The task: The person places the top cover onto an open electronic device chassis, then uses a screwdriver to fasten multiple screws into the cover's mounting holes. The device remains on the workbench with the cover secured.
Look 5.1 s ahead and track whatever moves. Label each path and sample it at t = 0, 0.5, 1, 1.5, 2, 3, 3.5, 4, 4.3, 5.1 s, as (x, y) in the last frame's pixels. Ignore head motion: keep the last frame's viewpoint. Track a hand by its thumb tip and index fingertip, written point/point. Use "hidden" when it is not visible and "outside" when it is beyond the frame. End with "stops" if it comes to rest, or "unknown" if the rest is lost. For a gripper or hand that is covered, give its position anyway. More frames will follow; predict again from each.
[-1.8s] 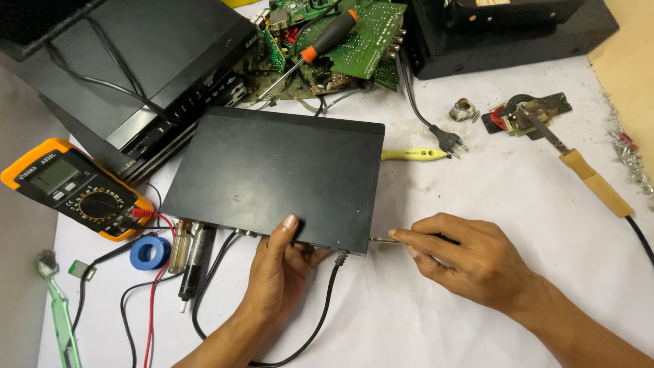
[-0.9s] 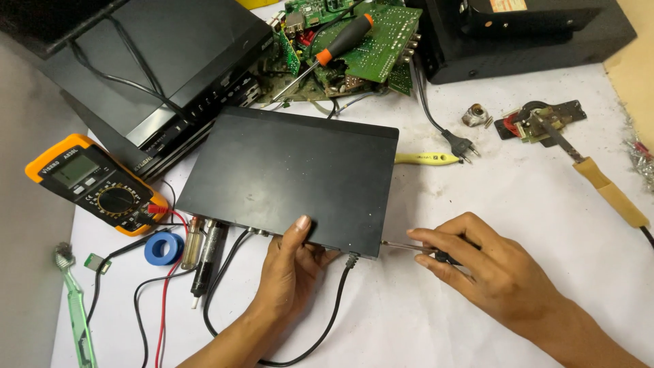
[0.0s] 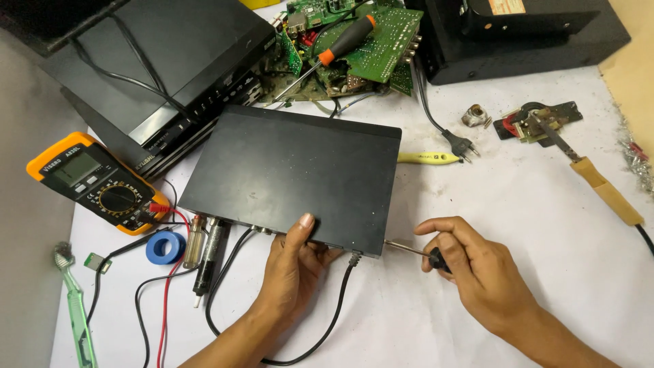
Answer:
flat black DVD player: (294, 178) (293, 178) (294, 177) (294, 177) (293, 177) (293, 178) (297, 178) (306, 182) (301, 171) (233, 168)
stubby black screwdriver: (427, 256) (430, 250) (431, 248) (430, 249) (429, 250) (437, 248) (436, 257) (438, 236) (447, 250) (447, 250)
black power cord with plug: (328, 331) (328, 331) (328, 331) (328, 331) (328, 331) (328, 331) (328, 331) (328, 331) (328, 331) (428, 130)
left hand: (309, 215)/(338, 213) (309, 215)/(337, 213) (308, 215)/(337, 213) (308, 216)/(334, 213) (307, 215)/(335, 212) (307, 216)/(335, 213) (308, 217)/(311, 276) (292, 219)/(304, 235) (264, 217)/(295, 214) (153, 181)/(189, 186)
right hand: (443, 237)/(418, 235) (445, 228)/(423, 237) (445, 228)/(424, 239) (443, 226)/(419, 233) (438, 232)/(417, 235) (424, 254)/(428, 246) (422, 256)/(411, 252) (428, 244)/(426, 225) (429, 212)/(417, 201) (309, 110)/(313, 96)

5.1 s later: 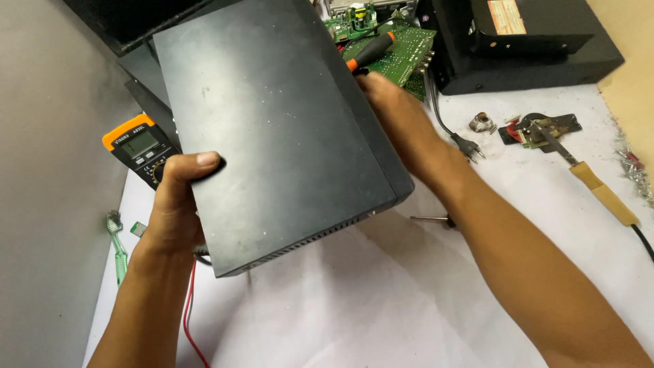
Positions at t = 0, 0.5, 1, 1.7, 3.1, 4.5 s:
flat black DVD player: (278, 135) (231, 102) (256, 132) (231, 121) (224, 127) (287, 99)
black power cord with plug: (435, 107) (433, 59) (350, 16) (444, 101) (452, 82) (349, 254)
left hand: (219, 137)/(242, 148) (228, 167)/(235, 133) (198, 145)/(211, 101) (178, 149)/(187, 103) (167, 156)/(177, 94) (121, 102)/(157, 118)
right hand: (339, 98)/(341, 91) outside/(413, 35) outside/(380, 14) (455, 112)/(463, 116) (464, 119)/(451, 124) (403, 91)/(386, 97)

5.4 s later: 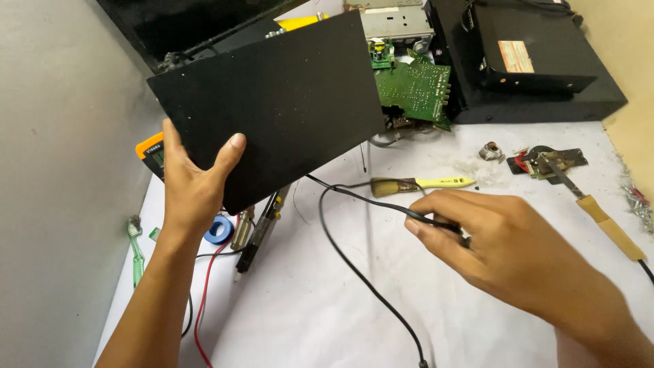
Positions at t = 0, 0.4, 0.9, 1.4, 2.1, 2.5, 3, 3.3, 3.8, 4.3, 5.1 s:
flat black DVD player: (271, 107) (289, 112) (267, 95) (263, 96) (263, 93) (255, 96) (326, 179) (336, 196) (273, 89) (338, 206) (333, 92)
black power cord with plug: (378, 203) (377, 213) (354, 232) (376, 185) (385, 206) (300, 351) (352, 143) (310, 132) (358, 215) (398, 170) (359, 98)
left hand: (239, 135)/(206, 103) (261, 143)/(226, 115) (233, 136)/(159, 85) (230, 134)/(165, 84) (234, 132)/(175, 90) (227, 129)/(179, 111) (257, 177)/(257, 113) (235, 169)/(240, 132) (226, 117)/(187, 76) (281, 200)/(285, 136) (291, 157)/(244, 124)
right hand: (412, 228)/(414, 213) (422, 238)/(414, 229) (331, 277)/(373, 252) (377, 208)/(367, 195) (366, 226)/(378, 188) (302, 354)/(339, 361) (393, 77)/(413, 61) (364, 96)/(363, 111) (351, 270)/(330, 265) (446, 76)/(446, 73) (400, 160)/(375, 148)

